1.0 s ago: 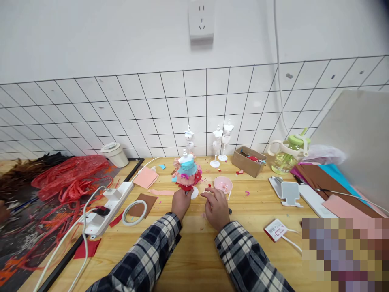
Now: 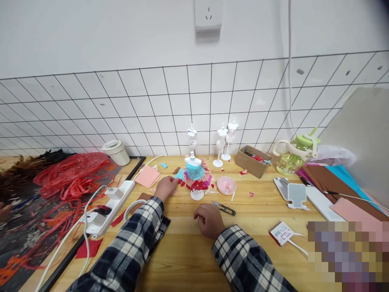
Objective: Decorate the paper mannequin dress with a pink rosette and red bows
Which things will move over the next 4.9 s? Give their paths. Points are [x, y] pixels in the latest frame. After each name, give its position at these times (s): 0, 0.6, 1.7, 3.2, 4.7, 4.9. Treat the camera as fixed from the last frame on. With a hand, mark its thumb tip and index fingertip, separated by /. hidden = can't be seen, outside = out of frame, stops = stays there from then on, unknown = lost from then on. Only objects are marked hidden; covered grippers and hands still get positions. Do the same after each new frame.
small red paper bow: [181, 183] [175, 193] [189, 246] [182, 242] [197, 170] [199, 170]
left hand: [177, 180]/[175, 184] [168, 193]/[169, 193] [171, 234]/[175, 230] [178, 247]/[179, 243] [198, 193]/[200, 189] [199, 193]/[200, 190]
right hand: [202, 219]/[195, 220] [202, 214]/[196, 214] [201, 230]/[199, 232] [186, 242]/[184, 241] [197, 171]/[206, 168] [199, 170]/[207, 167]

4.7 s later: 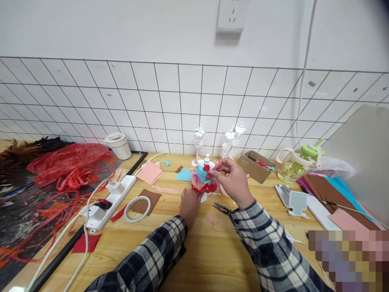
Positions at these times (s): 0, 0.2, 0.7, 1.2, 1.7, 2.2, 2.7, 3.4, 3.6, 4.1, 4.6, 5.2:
red crepe paper square: [86, 243] [86, 243] [86, 243] [86, 243] [86, 243] [86, 243] [86, 243] [86, 243] [86, 243] [86, 243] [84, 249] [173, 242]
left hand: [201, 193]/[203, 189] [202, 193]/[202, 191] [202, 193]/[203, 192] [202, 194]/[204, 192] [202, 195]/[203, 194] [203, 194]/[203, 194] [191, 201]/[191, 197] [131, 224]/[137, 219] [131, 225]/[137, 221] [111, 244]/[117, 239] [85, 257]/[82, 247] [168, 232]/[167, 230]
right hand: [209, 171]/[217, 169] [211, 171]/[218, 168] [212, 173]/[211, 162] [211, 173]/[210, 164] [210, 176]/[209, 166] [234, 207]/[230, 206] [226, 225]/[220, 224] [222, 230]/[220, 227] [221, 231]/[220, 228] [221, 233]/[220, 230] [221, 237]/[219, 235] [179, 247]/[181, 234]

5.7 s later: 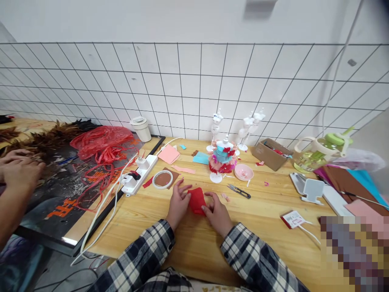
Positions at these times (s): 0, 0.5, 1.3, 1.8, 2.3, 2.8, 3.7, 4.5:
red crepe paper square: [197, 201] [203, 198] [204, 196] [203, 200] [203, 199] [205, 186] [207, 188] [206, 190]
black thread snips: [239, 191] [239, 191] [239, 191] [235, 189] [240, 188] [252, 194] stops
left hand: [190, 192]/[186, 183] [201, 212]/[204, 205] [200, 209]/[201, 208] [198, 211]/[199, 209] [200, 213]/[199, 208] [203, 205]/[203, 196] [205, 203]/[206, 204] [205, 201]/[205, 202]
right hand: [204, 207]/[205, 197] [211, 209]/[209, 204] [275, 233]/[273, 225] [233, 194]/[231, 194] [245, 192]/[245, 190] [205, 202]/[204, 201] [209, 200]/[207, 202] [210, 201]/[210, 203]

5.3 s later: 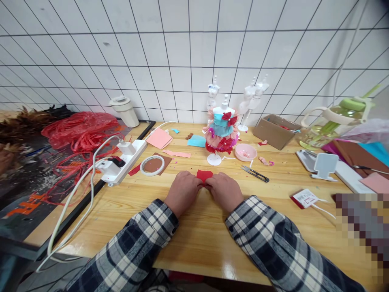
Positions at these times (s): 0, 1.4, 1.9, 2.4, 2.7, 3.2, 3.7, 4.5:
red crepe paper square: [204, 177] [204, 182] [205, 184] [205, 185] [203, 184] [202, 183] [205, 178] [200, 171]
left hand: [203, 185]/[201, 188] [203, 185]/[201, 188] [203, 185]/[201, 189] [202, 185]/[201, 188] [201, 185]/[203, 186] [201, 183]/[202, 186] [199, 181]/[201, 183] [197, 177]/[197, 178]
right hand: [206, 185]/[207, 187] [206, 184]/[208, 188] [206, 185]/[208, 187] [207, 184]/[206, 186] [206, 184]/[207, 187] [206, 184]/[207, 187] [229, 169]/[227, 168] [221, 174]/[220, 177]

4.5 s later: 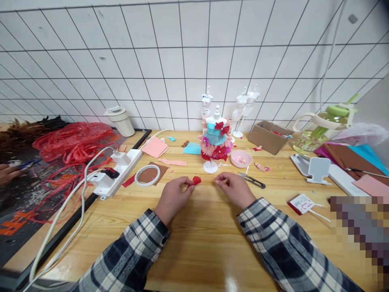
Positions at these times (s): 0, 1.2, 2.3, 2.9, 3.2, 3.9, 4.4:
red crepe paper square: [196, 180] [204, 187] [207, 195] [209, 199] [211, 204] [203, 198] [201, 182]
left hand: [193, 187]/[193, 187] [202, 192]/[202, 193] [201, 195]/[203, 197] [203, 198]/[205, 200] [204, 202]/[206, 204] [199, 197]/[197, 203] [201, 188]/[199, 189]
right hand: [218, 182]/[216, 185] [199, 191]/[201, 194] [207, 200]/[201, 195] [211, 203]/[208, 200] [206, 201]/[207, 202] [206, 196]/[207, 198] [205, 192]/[205, 195]

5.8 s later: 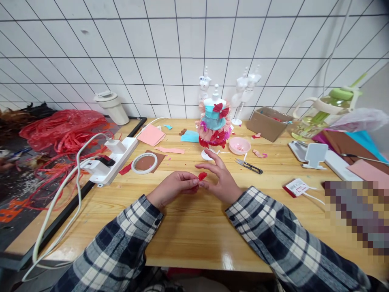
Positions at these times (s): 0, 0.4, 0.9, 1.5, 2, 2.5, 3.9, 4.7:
left hand: [201, 183]/[201, 185] [194, 187]/[201, 179] [202, 184]/[200, 184] [200, 181]/[198, 183] [199, 177]/[196, 180] [203, 183]/[200, 179] [201, 185]/[200, 175] [198, 184]/[198, 185]
right hand: [197, 183]/[197, 166] [197, 186]/[198, 183] [199, 182]/[202, 178] [201, 180]/[199, 177] [199, 183]/[201, 164] [200, 177]/[203, 182] [201, 181]/[200, 182] [199, 183]/[197, 184]

